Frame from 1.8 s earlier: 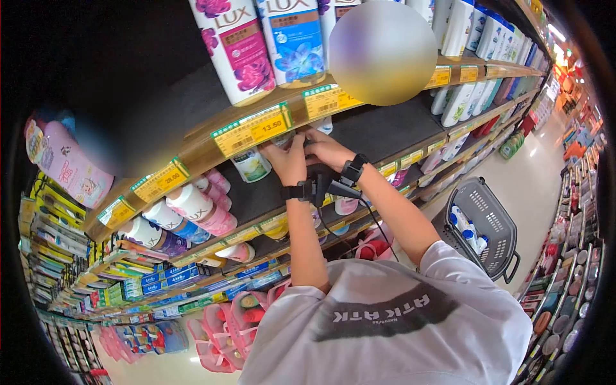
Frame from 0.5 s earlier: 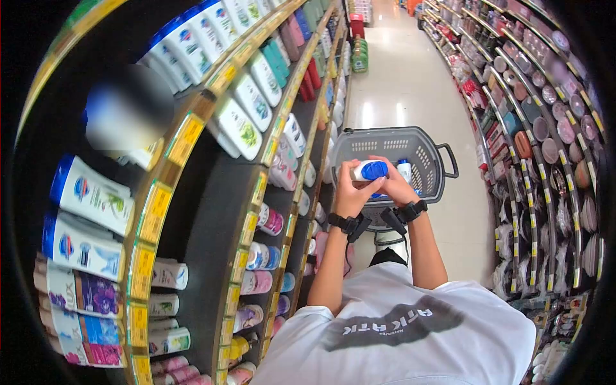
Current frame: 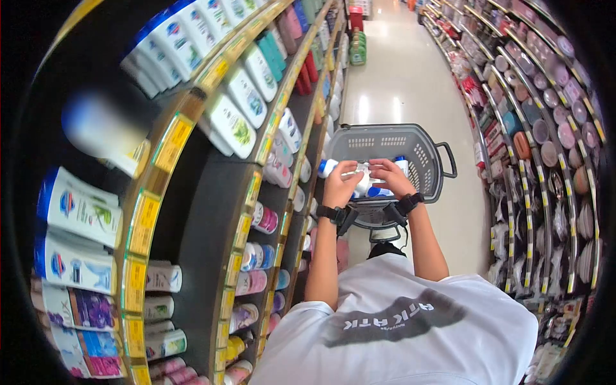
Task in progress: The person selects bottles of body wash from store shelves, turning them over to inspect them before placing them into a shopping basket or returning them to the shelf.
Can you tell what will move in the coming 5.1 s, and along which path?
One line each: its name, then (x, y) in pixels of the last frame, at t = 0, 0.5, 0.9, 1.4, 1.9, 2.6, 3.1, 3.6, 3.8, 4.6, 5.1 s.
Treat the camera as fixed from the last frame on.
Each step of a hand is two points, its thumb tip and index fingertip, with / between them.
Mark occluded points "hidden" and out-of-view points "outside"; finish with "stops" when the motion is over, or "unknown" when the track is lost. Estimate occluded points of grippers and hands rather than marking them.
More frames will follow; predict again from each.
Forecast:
white body wash bottle with blue cap: (166, 345) (166, 345) (166, 345) (167, 342) (214, 273) (399, 171) hidden hidden hidden hidden hidden
left hand: (361, 172)/(355, 162) (243, 238)/(233, 224) (162, 330)/(151, 338) (169, 338)/(158, 342) (234, 281)/(200, 270) (399, 178)/(394, 164) (337, 237)/(333, 230) (298, 276)/(290, 266) (334, 311)/(329, 298) (161, 291)/(150, 289) (196, 311)/(182, 304)
right hand: (373, 170)/(369, 161) (270, 232)/(261, 223) (201, 323)/(189, 313) (184, 346)/(165, 331) (245, 287)/(228, 268) (401, 183)/(398, 162) (373, 283)/(356, 261) (324, 297)/(323, 289) (319, 297)/(318, 292) (262, 336)/(250, 325) (310, 293)/(305, 287)

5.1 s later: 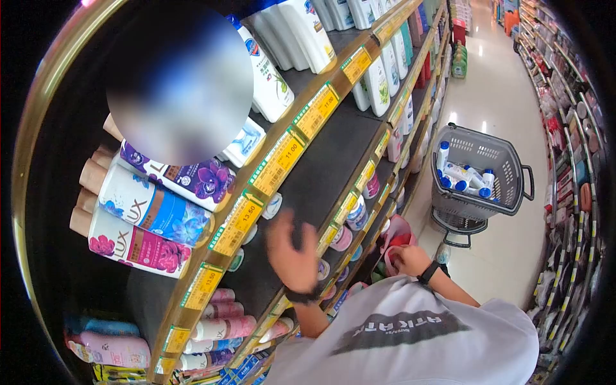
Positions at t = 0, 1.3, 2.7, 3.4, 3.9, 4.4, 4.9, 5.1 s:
white body wash bottle with blue cap: (272, 205) (267, 199) (481, 185) hidden hidden hidden hidden hidden
white body wash bottle with blue cap: (236, 260) (236, 260) (236, 260) (236, 260) (224, 255) (213, 252) stops
left hand: (308, 231)/(292, 221) (274, 201)/(259, 197) (480, 213)/(483, 192) (378, 226)/(371, 213) (249, 261)/(223, 253) (224, 259)/(220, 253) stops
right hand: (399, 260)/(395, 254) (277, 202)/(269, 177) (481, 197)/(482, 195) (399, 214)/(392, 212) (256, 261)/(249, 248) (233, 276)/(230, 257) (234, 279)/(227, 261) (235, 277)/(229, 254)

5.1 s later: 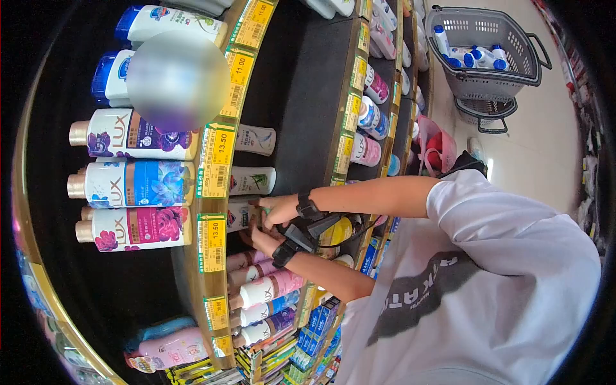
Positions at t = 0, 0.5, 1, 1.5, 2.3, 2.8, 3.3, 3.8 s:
white body wash bottle with blue cap: (243, 214) (258, 204) (344, 138) (478, 33) hidden hidden hidden hidden
white body wash bottle with blue cap: (254, 141) (254, 141) (254, 141) (254, 141) (254, 141) (254, 141) (239, 136) (265, 115)
left hand: (248, 218)/(246, 216) (272, 207)/(259, 204) (362, 141)/(335, 127) (487, 57)/(481, 33) (427, 112)/(418, 98) (281, 152)/(248, 151) (255, 139)/(235, 140) (277, 122)/(255, 124)
right hand: (266, 230)/(256, 210) (274, 218)/(258, 196) (354, 142)/(338, 128) (480, 42)/(477, 39) (434, 99)/(426, 96) (308, 145)/(299, 146) (262, 144)/(261, 135) (273, 124)/(271, 115)

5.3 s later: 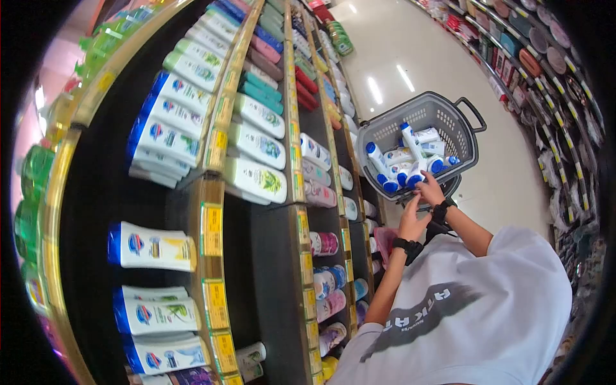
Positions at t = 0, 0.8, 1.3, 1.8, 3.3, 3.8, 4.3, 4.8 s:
white body wash bottle with blue cap: (250, 355) (250, 355) (239, 356) (271, 355) hidden hidden hidden hidden
white body wash bottle with blue cap: (252, 372) (252, 372) (252, 372) (252, 372) (252, 372) (252, 372) (232, 375) (261, 365)
left hand: (428, 216)/(417, 195) (269, 356)/(243, 358) (253, 357)/(242, 357) (279, 348)/(260, 348) (331, 317)/(311, 310) (261, 377)/(248, 377) (243, 369)/(240, 363) (266, 360)/(255, 359)
right hand: (416, 185)/(419, 173) (269, 354)/(262, 346) (259, 360)/(253, 356) (286, 367)/(265, 354) (325, 306)/(317, 306) (269, 383)/(262, 375) outside/(245, 376) (263, 376)/(259, 371)

